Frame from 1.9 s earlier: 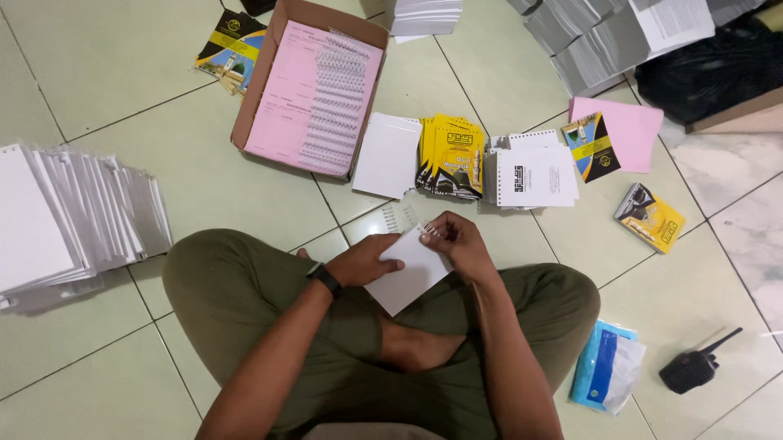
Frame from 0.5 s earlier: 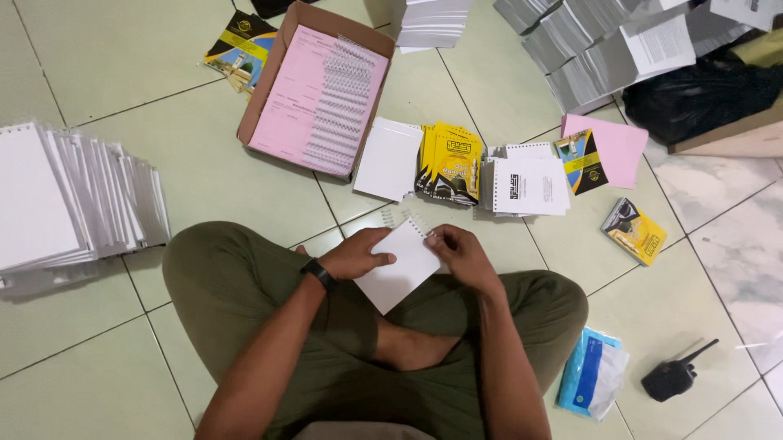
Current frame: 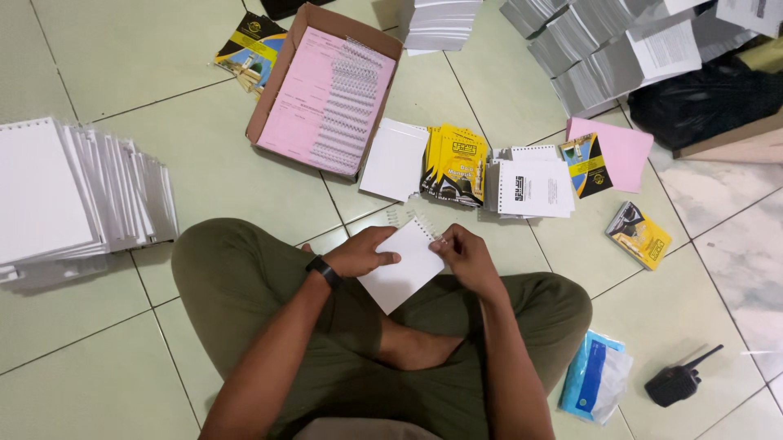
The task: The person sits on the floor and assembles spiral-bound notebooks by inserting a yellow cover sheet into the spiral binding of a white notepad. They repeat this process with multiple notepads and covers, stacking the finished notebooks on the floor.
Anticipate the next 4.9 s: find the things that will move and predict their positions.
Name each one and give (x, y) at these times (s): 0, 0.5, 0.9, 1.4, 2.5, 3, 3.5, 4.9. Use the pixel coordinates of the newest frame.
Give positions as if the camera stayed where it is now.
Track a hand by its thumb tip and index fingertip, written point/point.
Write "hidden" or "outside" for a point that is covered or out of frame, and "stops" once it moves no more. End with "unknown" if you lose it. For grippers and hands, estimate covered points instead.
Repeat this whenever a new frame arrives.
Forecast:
right hand: (433, 244)/(440, 247) (435, 246)/(445, 248) (439, 248)/(449, 249) (434, 244)/(441, 246) (431, 239)/(433, 237) stops

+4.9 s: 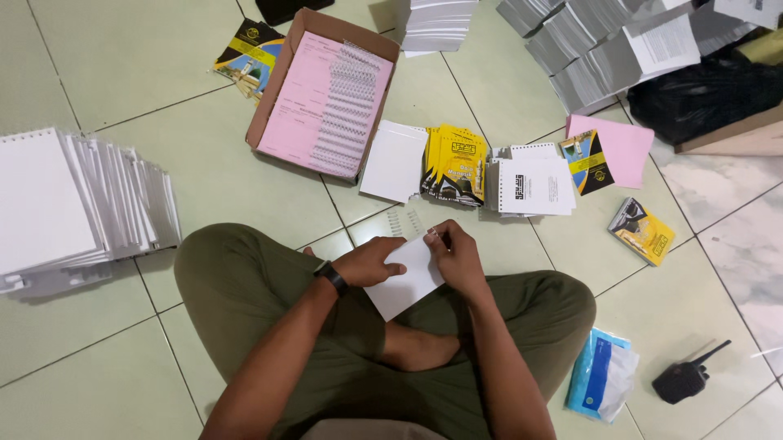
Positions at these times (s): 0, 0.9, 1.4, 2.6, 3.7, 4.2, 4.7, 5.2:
blank white notepad: (405, 276) (406, 273) (405, 267) (406, 260) (409, 272) (406, 264) (405, 259) (386, 214)
white spiral binding wire: (432, 235) (433, 238) (435, 235) (434, 231) (436, 235) (436, 234) (435, 231) (395, 199)
left hand: (410, 267)/(412, 247) (411, 262)/(411, 251) (412, 254)/(413, 246) (410, 254)/(410, 236) (412, 260)/(418, 246) (409, 252)/(413, 238) (404, 251)/(404, 238) (368, 229)/(364, 203)
right hand: (430, 236)/(431, 237) (427, 243)/(439, 240) (433, 246)/(446, 244) (434, 243)/(436, 234) (429, 241)/(433, 235) (434, 245)/(440, 242) (436, 245)/(447, 242) (391, 237)/(399, 221)

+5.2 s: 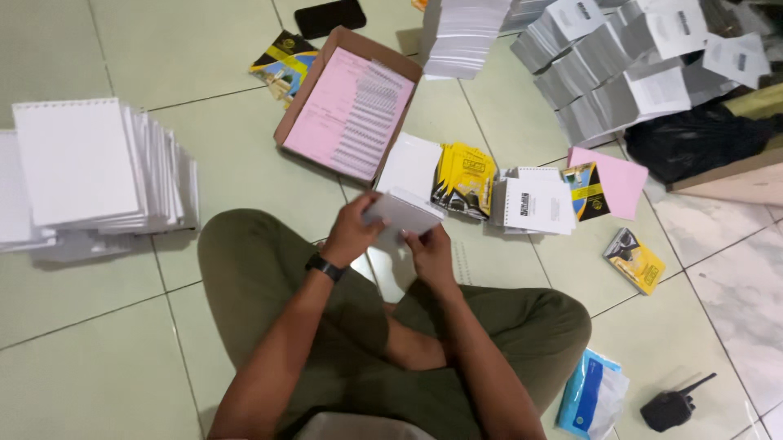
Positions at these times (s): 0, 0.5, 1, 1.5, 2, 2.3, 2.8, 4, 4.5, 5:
blank white notepad: (403, 214) (354, 221) (222, 158) outside (6, 178) stops
white notepad with black logo: (538, 205) (538, 205) (538, 205) (538, 205) (538, 205) (538, 205) (537, 207) (379, 210) (420, 215) (411, 219)
white spiral binding wire: (414, 199) (352, 208) (201, 110) outside hidden hidden hidden hidden hidden hidden
left hand: (388, 222)/(386, 198) (339, 216)/(340, 190) (165, 171)/(122, 134) outside outside (293, 209)/(311, 198) (382, 214)/(389, 212) (376, 209)/(357, 190) (405, 218)/(399, 200) (398, 221)/(398, 206)
right hand: (405, 236)/(414, 221) (358, 235)/(362, 233) (233, 205)/(250, 160) (34, 211)/(55, 129) (126, 226)/(139, 170) (416, 215)/(426, 194) (544, 207)/(533, 176) (392, 217)/(396, 200) (433, 223)/(437, 211) (423, 229)/(425, 212)

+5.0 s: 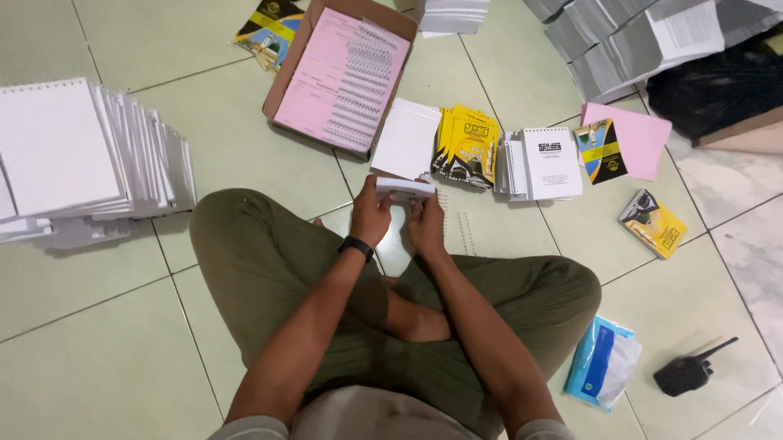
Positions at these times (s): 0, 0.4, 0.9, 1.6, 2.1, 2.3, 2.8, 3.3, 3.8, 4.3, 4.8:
white notepad with black logo: (405, 191) (407, 193) (405, 193) (387, 164) (400, 171) (399, 172) (389, 172) (345, 134) (341, 133) (369, 152) (402, 189)
yellow cover sheet: (471, 149) (471, 149) (471, 149) (474, 148) (472, 147) (470, 148) (415, 153) (351, 134) (347, 133) (377, 189) hidden
white punched cover sheet: (406, 139) (406, 139) (406, 139) (406, 139) (406, 139) (406, 139) (406, 139) (406, 139) (410, 138) (376, 144) (403, 187)
left hand: (389, 194)/(388, 178) (391, 198)/(389, 188) (399, 195)/(394, 184) (390, 157)/(384, 146) (400, 158)/(400, 143) (398, 159)/(397, 146) (374, 124)/(377, 132) (326, 121)/(315, 112) (319, 119)/(307, 113) (332, 100)/(347, 118) (382, 193)/(381, 177)
right hand: (416, 201)/(418, 183) (418, 207)/(418, 198) (414, 207)/(419, 200) (473, 182)/(466, 165) (462, 183)/(464, 179) (459, 176)/(463, 179) (416, 171)/(405, 171) (389, 169)/(390, 146) (395, 152)/(400, 161) (375, 175)/(366, 165) (412, 204)/(416, 195)

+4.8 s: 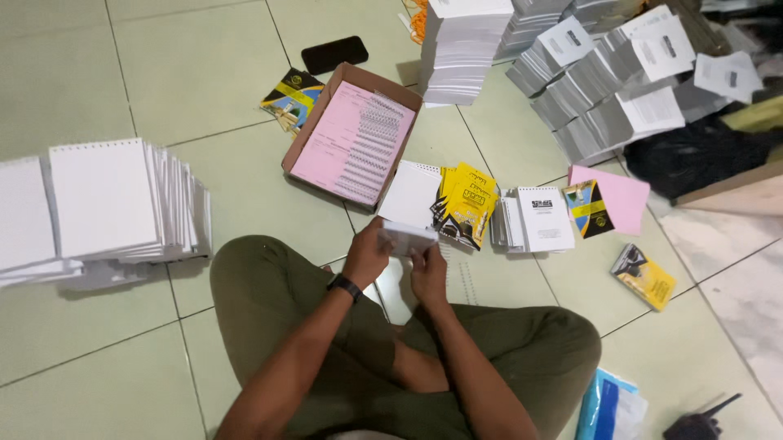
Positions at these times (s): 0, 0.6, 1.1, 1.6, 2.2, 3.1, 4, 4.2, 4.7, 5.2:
white notepad with black logo: (407, 238) (401, 238) (406, 246) (415, 271) (415, 288) (412, 297) stops
white punched cover sheet: (407, 236) (398, 237) (404, 247) (413, 272) (413, 289) (411, 298) stops
white spiral binding wire: (467, 281) (467, 281) (474, 271) (483, 258) (443, 253) (442, 262) stops
left hand: (392, 241)/(391, 226) (391, 240)/(375, 222) (404, 237)/(397, 226) (417, 262)/(416, 250) (425, 279)/(427, 270) (422, 288)/(432, 273) stops
right hand: (417, 252)/(422, 243) (411, 251)/(411, 248) (456, 272)/(466, 258) (486, 267)/(487, 241) (445, 256)/(444, 244) (436, 272)/(442, 260) (441, 259)/(436, 257) (442, 257)/(439, 255) (443, 258)/(439, 259) (443, 261)/(446, 262)

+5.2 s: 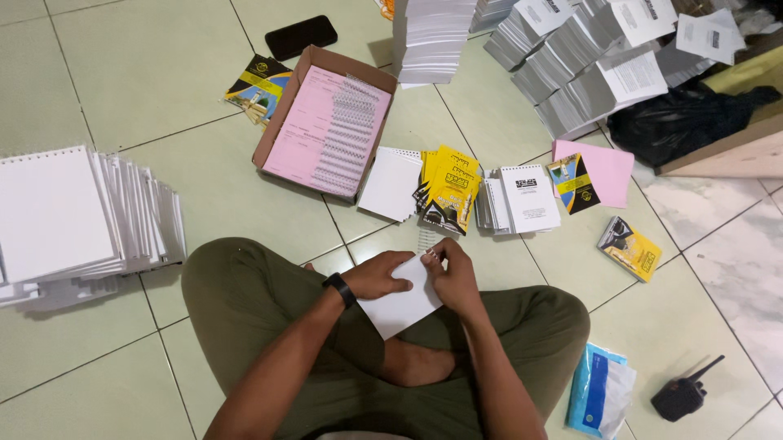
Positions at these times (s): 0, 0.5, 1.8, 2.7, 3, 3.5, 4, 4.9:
white notepad with black logo: (399, 296) (399, 294) (395, 292) (397, 286) (403, 277) (402, 269) (400, 266) (390, 278)
white punched cover sheet: (399, 296) (399, 294) (395, 292) (397, 286) (403, 277) (402, 269) (400, 266) (390, 278)
left hand: (411, 284)/(422, 268) (412, 283)/(418, 263) (408, 280)/(414, 264) (407, 272)/(418, 253) (415, 263)/(423, 246) (411, 253)/(415, 239) (409, 250)/(414, 239) (401, 261)/(408, 249)
right hand: (426, 255)/(430, 255) (420, 257)/(427, 257) (426, 261)/(430, 266) (431, 265)/(443, 273) (440, 254)/(443, 262) (442, 250)/(445, 251) (438, 249)/(443, 250) (423, 252)/(433, 253)

